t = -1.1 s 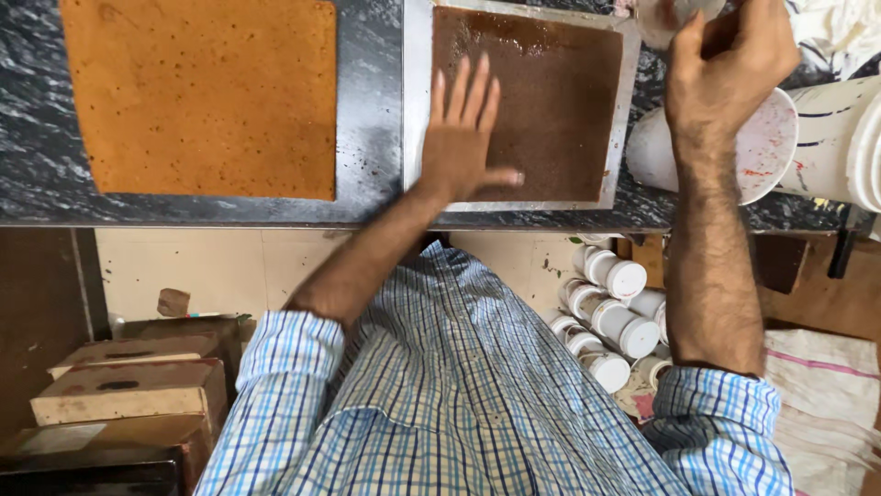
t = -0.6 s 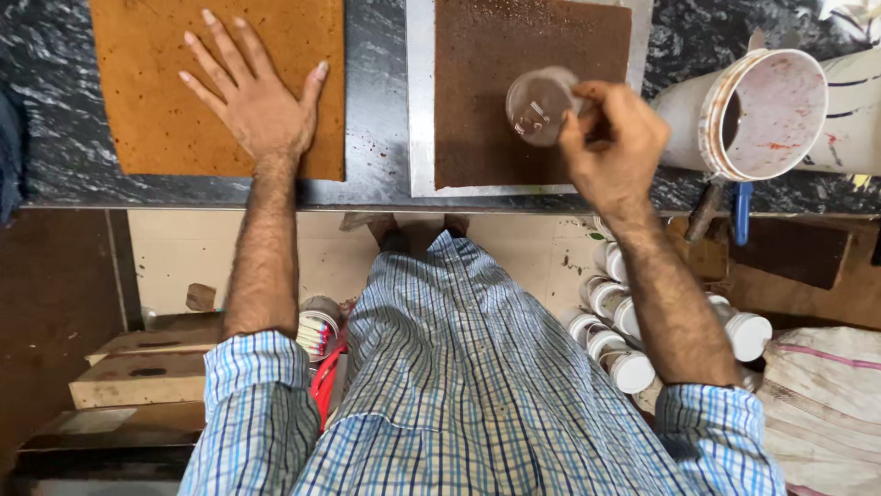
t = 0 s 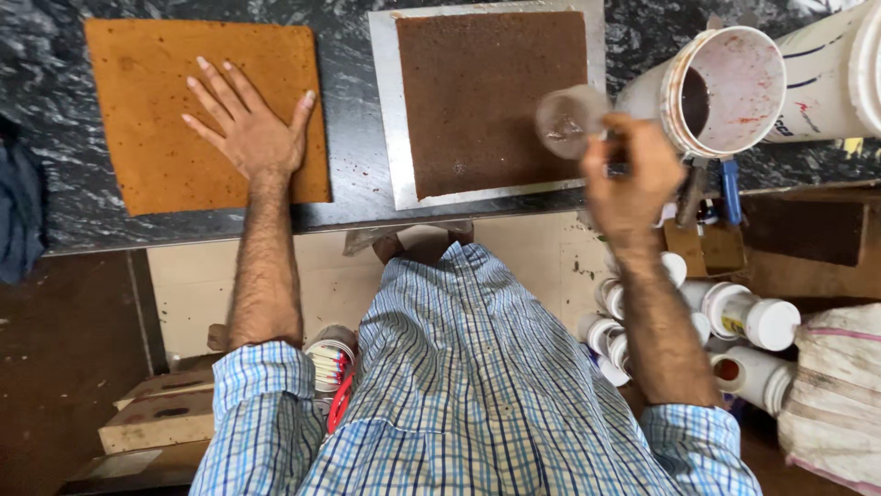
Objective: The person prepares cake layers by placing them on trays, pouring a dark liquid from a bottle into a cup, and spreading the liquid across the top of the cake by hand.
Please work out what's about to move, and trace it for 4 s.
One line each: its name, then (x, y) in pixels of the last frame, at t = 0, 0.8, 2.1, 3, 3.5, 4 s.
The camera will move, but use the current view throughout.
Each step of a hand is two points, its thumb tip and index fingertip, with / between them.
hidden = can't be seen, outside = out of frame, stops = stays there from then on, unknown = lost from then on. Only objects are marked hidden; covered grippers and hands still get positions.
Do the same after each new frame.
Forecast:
small clear plastic cup: (570, 121) (752, 64) (740, 70) stops
frayed multicolored cleaning rag: hidden hidden outside outside (591, 144) (559, 137)
left hand: (310, 93)/(224, 64) (307, 89)/(215, 59) (373, 198)/(311, 183) (410, 272)/(356, 262) (554, 163)/(519, 112) (558, 142)/(548, 102)
right hand: (600, 131)/(612, 117) (778, 76)/(796, 65) (679, 119)/(729, 84) outside (629, 96)/(612, 76) (597, 215)/(576, 166)

